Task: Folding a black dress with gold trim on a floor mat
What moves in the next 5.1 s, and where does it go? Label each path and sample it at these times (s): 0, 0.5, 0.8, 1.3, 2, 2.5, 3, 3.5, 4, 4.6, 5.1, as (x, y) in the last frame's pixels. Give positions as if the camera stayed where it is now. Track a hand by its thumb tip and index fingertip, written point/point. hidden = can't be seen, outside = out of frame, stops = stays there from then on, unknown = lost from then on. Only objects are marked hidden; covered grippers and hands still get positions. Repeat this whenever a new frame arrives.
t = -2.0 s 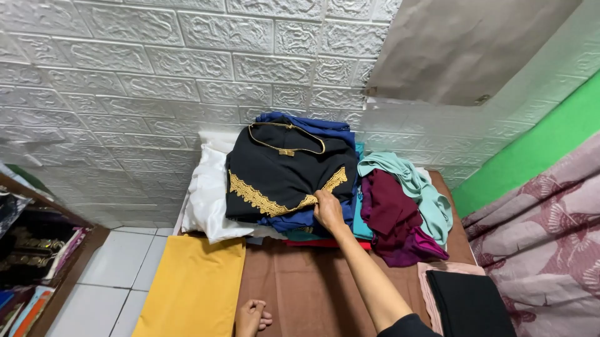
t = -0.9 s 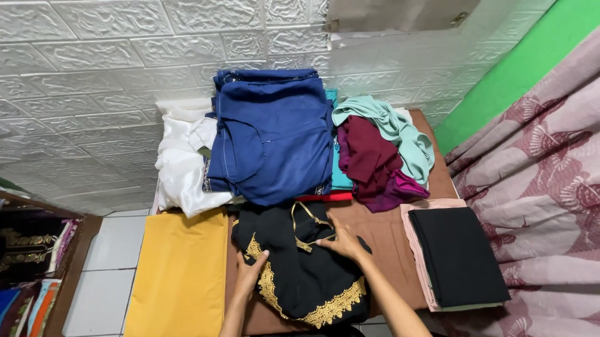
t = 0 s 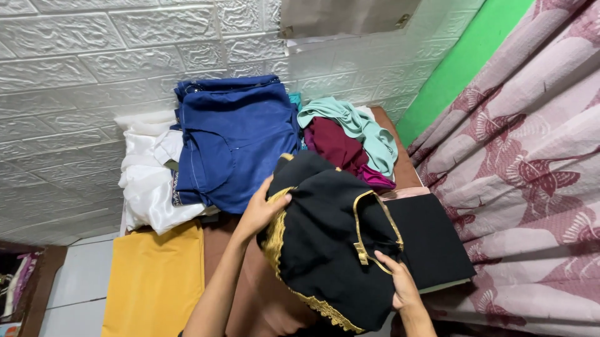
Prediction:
black dress with gold trim: (333, 242) (337, 242) (336, 241) (303, 252) (306, 221) (267, 254) (268, 256) (267, 254) (265, 256) (260, 243) (254, 245)
blue garment: (236, 150) (236, 150) (236, 150) (236, 150) (236, 150) (236, 150) (236, 150) (236, 150) (236, 150) (236, 150) (228, 137)
left hand: (289, 195)/(282, 173) (327, 248)/(323, 237) (297, 252)/(289, 260) (213, 279)/(216, 280) (47, 258)/(59, 241) (262, 290)/(247, 252) (171, 244)/(162, 230) (290, 293)/(290, 287) (251, 313)/(242, 302) (235, 221)/(221, 211) (211, 166)/(199, 162)
right hand: (375, 252)/(370, 253) (367, 278)/(383, 262) (288, 284)/(281, 272) (307, 269)/(305, 241) (466, 160)/(463, 172) (330, 243)/(318, 234) (322, 280)/(322, 265) (310, 293)/(302, 279) (351, 287)/(359, 267) (314, 201)/(315, 189) (259, 176)/(277, 157)

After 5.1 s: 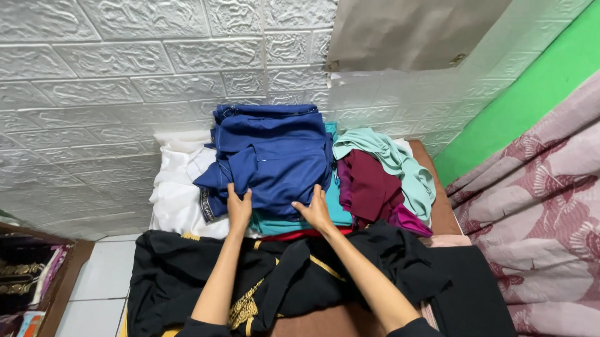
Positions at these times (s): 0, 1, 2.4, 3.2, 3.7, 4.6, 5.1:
black dress with gold trim: (281, 276) (289, 274) (326, 210) (302, 242) (312, 205) (278, 247) (282, 249)
blue garment: (272, 168) (290, 168) stops
left hand: (247, 188)/(236, 182) (291, 280)/(286, 266) (66, 283)/(80, 247) outside/(336, 319) (254, 211)/(262, 203) outside/(205, 317) (272, 303)/(270, 302)
right hand: (293, 204)/(313, 185) (341, 259)/(343, 246) (559, 279)/(540, 251) (393, 310)/(387, 304) (469, 231)/(459, 220) (432, 314)/(418, 307) (429, 282)/(427, 282)

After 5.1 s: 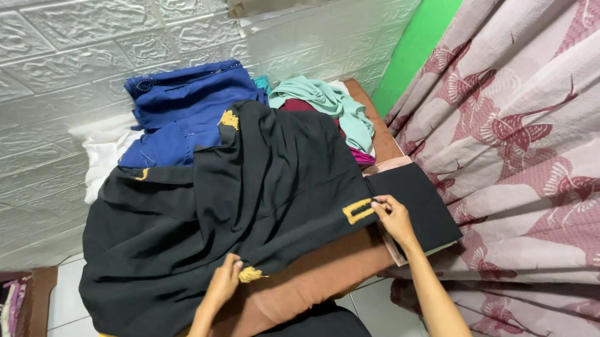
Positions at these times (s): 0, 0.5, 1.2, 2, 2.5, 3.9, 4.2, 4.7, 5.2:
black dress with gold trim: (234, 213) (224, 215) (223, 219) (217, 202) (230, 142) (245, 239) (241, 230) (235, 228) (233, 216)
left hand: (239, 265)/(238, 264) (244, 264)/(238, 253) (238, 276)/(232, 269) (183, 256)/(181, 249) outside (236, 247)/(237, 228) (185, 199)/(182, 189) (198, 193)/(159, 171) (207, 205)/(210, 189)
right hand: (373, 204)/(372, 205) (340, 204)/(344, 194) (329, 210)/(326, 206) (367, 169)/(367, 167) (506, 103)/(495, 103) (355, 220)/(361, 212) (356, 220)/(363, 211) (315, 157)/(315, 126) (346, 143)/(340, 143)

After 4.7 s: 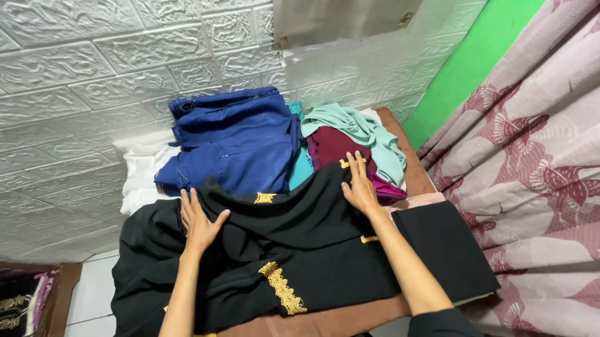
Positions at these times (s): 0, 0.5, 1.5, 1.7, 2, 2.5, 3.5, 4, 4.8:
black dress with gold trim: (261, 253) (260, 241) (254, 204) (254, 204) (252, 212) (253, 248) (258, 253) stops
left hand: (228, 212)/(193, 188) (235, 225)/(240, 209) (188, 194)/(179, 177) (270, 280)/(269, 271) (234, 286)/(233, 266) (227, 320)/(226, 319) (204, 250)/(168, 242) (163, 258)/(157, 262) (241, 274)/(240, 275)
right hand: (346, 187)/(348, 155) (380, 176)/(374, 175) (356, 162)/(360, 142) (362, 239)/(355, 227) (360, 261)/(351, 250) (372, 303)/(372, 302) (372, 239)/(388, 226) (380, 235)/(386, 228) (388, 251)/(386, 244)

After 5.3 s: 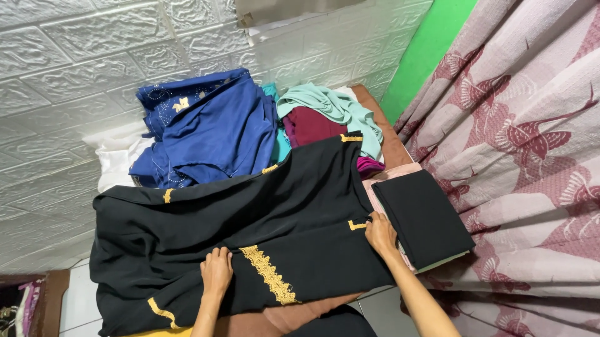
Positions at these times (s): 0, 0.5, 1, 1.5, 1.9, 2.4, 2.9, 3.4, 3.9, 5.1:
black dress with gold trim: (242, 239) (245, 239) (244, 246) (241, 257) (246, 244) (246, 239) (245, 238) (243, 248) (238, 258) (236, 264)
left hand: (231, 253)/(227, 254) (238, 200)/(232, 180) (208, 230)/(217, 211) (230, 276)/(233, 264) (235, 213)/(228, 198) (248, 240)/(246, 241) (231, 216)/(219, 201) (215, 268)/(227, 263) (212, 280)/(220, 275) (287, 278)/(274, 253)
right hand: (370, 223)/(370, 216) (333, 156)/(325, 139) (374, 198)/(374, 196) (379, 245)/(371, 238) (356, 186)/(354, 172) (351, 221)/(348, 217) (330, 162)/(314, 145) (375, 231)/(371, 227) (367, 260)/(365, 256) (358, 223)/(356, 219)

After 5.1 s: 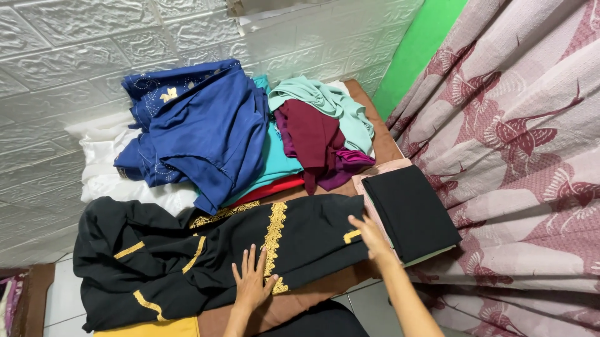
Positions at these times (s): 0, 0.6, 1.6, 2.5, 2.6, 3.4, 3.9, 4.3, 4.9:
black dress with gold trim: (225, 257) (302, 237) (285, 247) (257, 244) (256, 243) (255, 240) (252, 240) (250, 238) (227, 243)
left hand: (278, 272)/(265, 247) (324, 274)/(325, 252) (195, 269)/(173, 252) (202, 285)/(197, 283) (198, 293)/(197, 293) (99, 335)/(102, 314) (23, 297)/(19, 283) (109, 276)/(91, 289) (4, 299)/(3, 290)
right hand: (349, 217)/(347, 213) (483, 175)/(486, 163) (270, 253)/(262, 232) (241, 267)/(235, 264) (237, 269)/(238, 268) (237, 257)/(241, 261) (249, 235)/(249, 234) (225, 264)/(223, 253) (233, 268)/(213, 264)

